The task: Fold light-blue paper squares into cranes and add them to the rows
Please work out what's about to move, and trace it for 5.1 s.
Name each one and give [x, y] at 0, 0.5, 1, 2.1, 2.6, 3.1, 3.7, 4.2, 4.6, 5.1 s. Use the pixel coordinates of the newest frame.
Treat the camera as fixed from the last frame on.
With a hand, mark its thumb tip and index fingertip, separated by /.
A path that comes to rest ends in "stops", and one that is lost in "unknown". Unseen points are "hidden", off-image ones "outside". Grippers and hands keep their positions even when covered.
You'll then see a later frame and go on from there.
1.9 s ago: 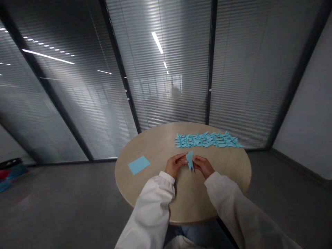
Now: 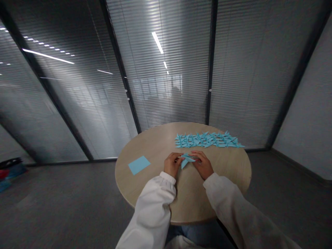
left hand: [184, 158]/[184, 155] [186, 160]/[185, 155] [186, 160]/[186, 159] [187, 159]/[186, 160] [189, 163]/[190, 165] [188, 161]/[189, 163] [188, 161]/[188, 164] [190, 162]/[190, 166] [188, 160]/[187, 166] [191, 164]/[188, 169]
right hand: [192, 160]/[190, 156] [190, 161]/[190, 156] [191, 160]/[192, 151] [191, 160]/[191, 162] [192, 160]/[190, 158] [192, 160]/[191, 161] [191, 161]/[191, 160] [192, 161]/[191, 161] stops

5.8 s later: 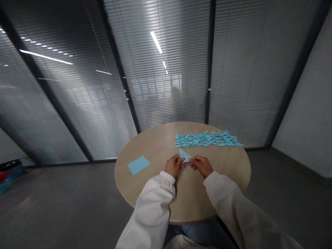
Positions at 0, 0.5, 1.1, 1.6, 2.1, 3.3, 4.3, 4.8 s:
left hand: [185, 159]/[183, 164] [183, 158]/[181, 162] [184, 155]/[186, 155] [185, 156]/[186, 154] [181, 154]/[183, 155] [186, 157]/[186, 153] [187, 160]/[187, 157] [186, 159]/[183, 151]
right hand: [191, 159]/[191, 164] [191, 159]/[190, 163] [187, 165]/[186, 162] [189, 161]/[187, 158] [191, 159]/[189, 157] [193, 159]/[191, 155] [191, 162]/[190, 156] [191, 159]/[191, 159]

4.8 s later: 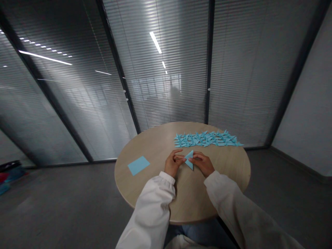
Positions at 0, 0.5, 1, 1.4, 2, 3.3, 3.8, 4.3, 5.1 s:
light-blue partly folded origami paper: [189, 159] [189, 160] [189, 160] [188, 159] [186, 158] [185, 156] [186, 157] [191, 157] [184, 154]
left hand: [186, 159]/[182, 151] [186, 160]/[181, 151] [185, 160]/[182, 156] [185, 159]/[182, 156] [184, 157]/[185, 156] [176, 152]/[176, 159] [176, 153]/[176, 160] [185, 158]/[183, 155] [184, 156]/[187, 157]
right hand: [191, 160]/[191, 159] [190, 159]/[190, 161] [189, 160]/[190, 162] [189, 159]/[189, 162] [188, 163]/[186, 160] [194, 156]/[192, 157] [196, 154]/[195, 155] [200, 152]/[198, 153] [189, 162]/[187, 162]

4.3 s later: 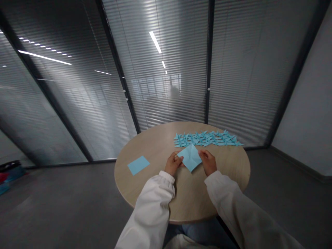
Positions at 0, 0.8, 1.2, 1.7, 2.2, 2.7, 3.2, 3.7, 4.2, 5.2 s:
light-blue partly folded origami paper: [190, 157] [184, 154] [184, 153] [182, 156] [180, 154] [183, 155] [186, 153] [186, 154] [186, 154] [188, 156]
right hand: [200, 152]/[198, 152] [189, 162]/[187, 162] [187, 165]/[182, 160] [185, 170]/[179, 169] [185, 172]/[178, 171] [189, 160]/[190, 161] [191, 159]/[194, 152] [189, 161]/[196, 146] [189, 163]/[191, 152] [189, 163]/[189, 155]

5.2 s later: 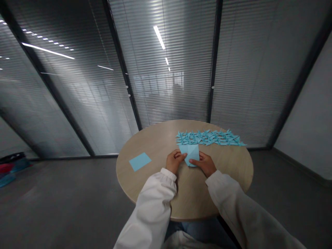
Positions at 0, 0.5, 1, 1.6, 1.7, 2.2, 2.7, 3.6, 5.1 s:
left hand: [187, 155]/[186, 153] [181, 151]/[182, 151] [181, 150]/[181, 151] [182, 152]/[182, 152] [182, 151]/[182, 151] [178, 149]/[179, 152] [177, 149]/[178, 153] [188, 156]/[189, 156] [189, 157]/[187, 163]

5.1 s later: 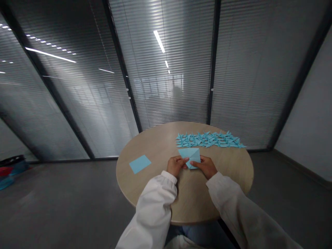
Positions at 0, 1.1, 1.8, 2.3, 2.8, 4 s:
light-blue partly folded origami paper: [190, 157] [196, 155] [191, 159] [191, 160] [189, 162] [191, 164]
left hand: [189, 159]/[187, 165] [191, 160]/[190, 168] [187, 156]/[184, 162] [183, 154]/[183, 156] [177, 151]/[178, 160] [187, 157]/[188, 163]
right hand: [192, 163]/[191, 158] [194, 160]/[192, 157] [191, 165]/[189, 159] [191, 167]/[189, 162] [190, 169]/[188, 165] [197, 158]/[195, 155]

